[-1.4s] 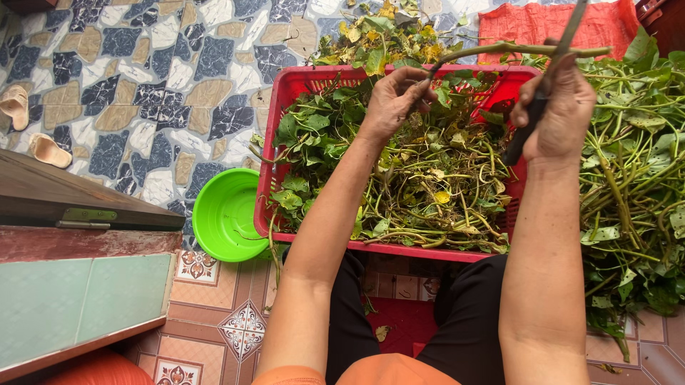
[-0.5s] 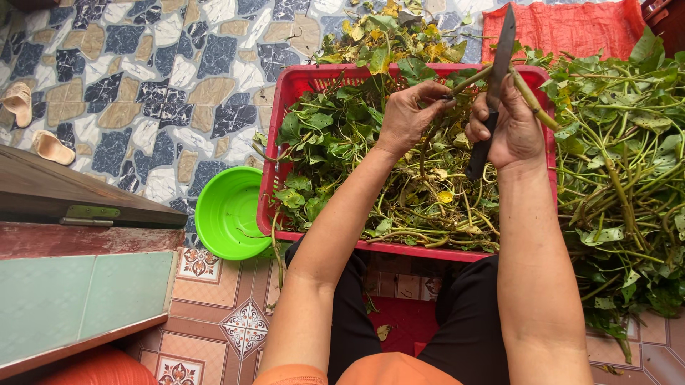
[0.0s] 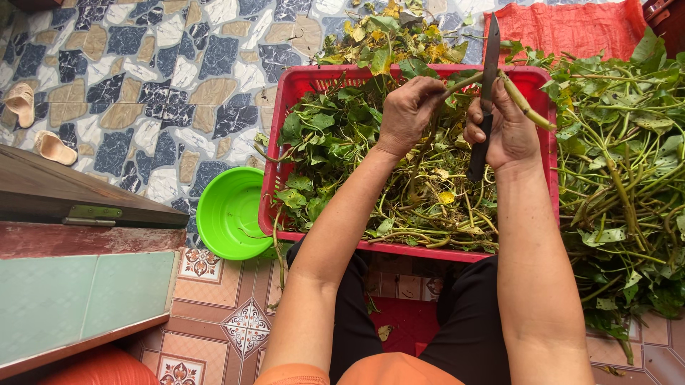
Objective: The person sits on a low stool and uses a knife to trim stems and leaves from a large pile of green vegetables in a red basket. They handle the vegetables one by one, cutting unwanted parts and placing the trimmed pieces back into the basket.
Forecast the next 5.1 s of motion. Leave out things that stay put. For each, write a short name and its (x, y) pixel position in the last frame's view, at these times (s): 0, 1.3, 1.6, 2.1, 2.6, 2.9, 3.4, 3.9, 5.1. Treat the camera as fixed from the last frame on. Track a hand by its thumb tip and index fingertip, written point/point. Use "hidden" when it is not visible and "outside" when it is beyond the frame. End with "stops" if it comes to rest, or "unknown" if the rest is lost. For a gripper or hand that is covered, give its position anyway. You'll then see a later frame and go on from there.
black-handled knife: (486, 98) (504, 90) (526, 84) (552, 85) (529, 87) (471, 91) (490, 96) (492, 131) (515, 98)
thick bent vine stem: (479, 76) (495, 72) (511, 69) (526, 70) (512, 67) (479, 67) (489, 81) (470, 96) (571, 173)
left hand: (444, 96)/(443, 85) (449, 127)/(452, 124) (452, 140)/(455, 140) (403, 162)/(393, 144) (459, 122)/(465, 110) (430, 108)/(432, 102) (465, 110)/(470, 103) (448, 114)/(460, 118) (431, 96)/(431, 100)
right hand: (505, 80)/(482, 82) (524, 74)/(501, 74) (550, 72)/(527, 88) (588, 72)/(555, 101) (560, 70)/(526, 85) (466, 97)/(493, 62) (481, 87)/(504, 80) (485, 97)/(474, 87) (538, 75)/(519, 92)

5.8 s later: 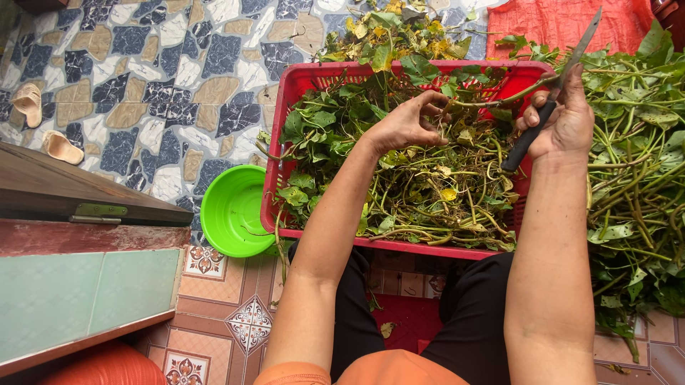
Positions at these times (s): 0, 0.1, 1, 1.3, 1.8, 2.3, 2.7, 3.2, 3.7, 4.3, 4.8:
black-handled knife: (554, 92) (555, 92) (458, 97) (498, 106) (484, 103) (514, 90) (515, 90) (534, 107) (476, 127) (498, 104) (504, 102)
thin curved vine stem: (501, 102) (501, 102) (451, 97) (465, 96) (460, 104) (475, 115) (475, 118) hidden hidden hidden hidden
long green vine stem: hidden hidden hidden hidden hidden hidden hidden hidden hidden (457, 165) (441, 92)
left hand: (440, 141)/(444, 104) (443, 122)/(450, 106) (444, 105)/(450, 86) (447, 111)/(445, 96) (459, 118)/(459, 116) (452, 107)/(456, 104) (444, 113)/(443, 116) (417, 136)/(407, 138) (406, 144)/(405, 135) (452, 167)/(453, 165) (432, 102)/(431, 103)
right hand: (586, 69)/(553, 80) (588, 68)/(553, 80) (455, 104)/(458, 73) (498, 78)/(486, 87) (463, 104)/(463, 104) (488, 89)/(492, 88) (492, 91)/(495, 94) (543, 85)/(532, 86) (476, 130)/(488, 130) (495, 107)/(496, 108) (506, 91)/(526, 56)

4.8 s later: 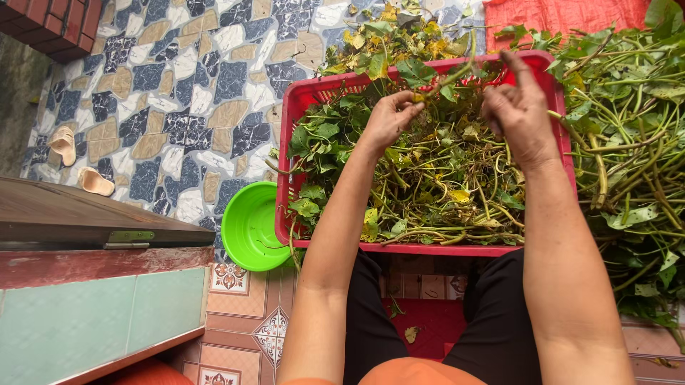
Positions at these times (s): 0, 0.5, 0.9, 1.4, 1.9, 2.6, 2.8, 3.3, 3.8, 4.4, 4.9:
black-handled knife: (488, 98) (455, 95) (479, 88) (466, 108) (487, 88) (477, 88) (460, 103) (505, 90) (509, 84) (431, 106) (462, 89)
long green vine stem: (430, 94) (431, 96) (424, 103) (430, 102) (437, 103) (437, 105) (436, 110) (459, 118) (455, 117) (423, 93) (434, 92)
left hand: (422, 106)/(423, 106) (441, 121)/(427, 96) (431, 103)/(431, 94) (432, 102)/(433, 91) (432, 112)/(435, 96) (428, 113)/(433, 100) (439, 119)/(440, 114) (401, 155)/(387, 126) (433, 128)/(442, 122) (416, 105)/(415, 97) (433, 107)/(432, 98)
right hand: (488, 88)/(505, 51) (457, 100)/(453, 81) (477, 74)/(462, 74) (461, 85)/(456, 64) (485, 70)/(473, 66) (472, 76)/(464, 72) (447, 95)/(446, 105) (487, 82)/(489, 95) (490, 76)/(489, 85) (435, 114)/(452, 69) (455, 86)/(449, 77)

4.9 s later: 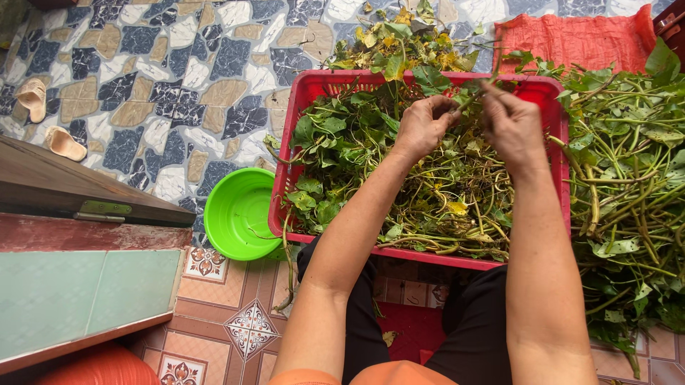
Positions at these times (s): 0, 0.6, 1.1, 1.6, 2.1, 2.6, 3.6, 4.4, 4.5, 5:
black-handled knife: (491, 102) (491, 100) (495, 127) (490, 128) (459, 110) (463, 112) (467, 126) (485, 114) (481, 117) (452, 135)
long green vine stem: (460, 101) (459, 108) (463, 105) (446, 105) (448, 102) (459, 85) (452, 80) (437, 74) (429, 71) (399, 94)
left hand: (456, 115)/(455, 106) (446, 118)/(447, 111) (452, 115)/(455, 110) (440, 112)/(441, 112) (444, 109)/(448, 109) (442, 101)/(452, 106) (434, 100)/(441, 96) (438, 105)/(440, 94) (431, 100)/(433, 91) (421, 90)/(415, 89)
right hand: (486, 97)/(479, 87) (489, 106)/(490, 86) (492, 105)/(481, 91) (480, 117)/(477, 94) (461, 119)/(463, 89) (461, 122)/(469, 79) (466, 120)/(455, 102) (486, 114)/(489, 123) (482, 119)/(496, 118) (441, 131)/(449, 90)

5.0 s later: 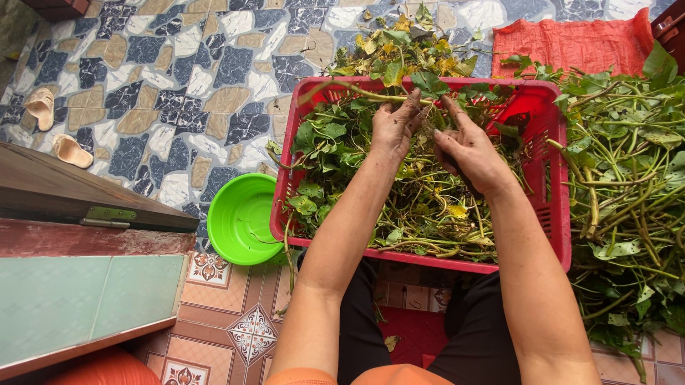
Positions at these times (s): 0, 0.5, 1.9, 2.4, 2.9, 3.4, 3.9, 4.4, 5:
black-handled knife: (445, 139) (445, 116) (485, 95) (448, 118) (509, 112) (516, 97) (477, 128) (460, 120) (481, 114)
long green vine stem: (394, 99) (399, 101) (416, 103) (408, 99) (422, 106) (426, 105) (422, 100) (432, 113) (515, 113)
left hand: (415, 95)/(409, 95) (421, 97)/(419, 99) (432, 97)/(434, 100) (431, 100)/(430, 98) (432, 105)/(428, 95) (422, 104)/(422, 98) (426, 104)/(430, 98) (418, 138)/(422, 122) (455, 147)/(457, 139)
right hand: (435, 135)/(441, 95) (446, 119)/(441, 100) (484, 98)/(488, 78) (450, 125)/(447, 96) (518, 95)/(508, 83) (508, 92)/(544, 62) (477, 116)/(470, 114) (458, 128)/(475, 78) (479, 111)/(493, 112)

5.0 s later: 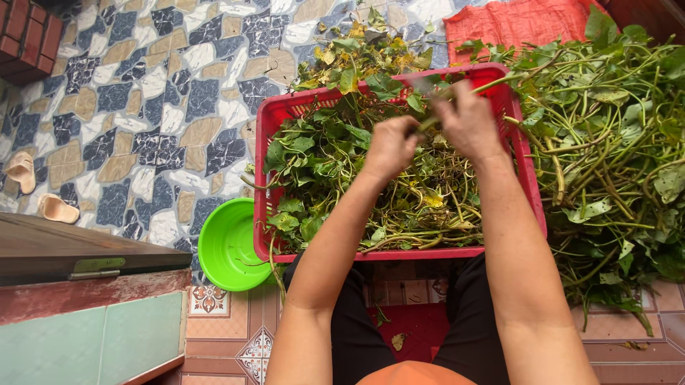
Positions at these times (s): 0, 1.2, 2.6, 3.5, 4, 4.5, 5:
black-handled knife: (439, 102) (495, 134) (468, 152) (475, 156) (475, 153) stops
short yellow-green vine stem: hidden hidden hidden (405, 184) (400, 180) (395, 173) (391, 140)
left hand: (420, 138)/(420, 130) (429, 177)/(435, 168) (437, 150)/(442, 148) (397, 184)/(406, 180) (396, 182)/(401, 179) (392, 169)/(398, 170) (384, 152)/(383, 142)
right hand: (436, 99)/(451, 97) (476, 96)/(481, 85) (464, 159)/(463, 149) stops

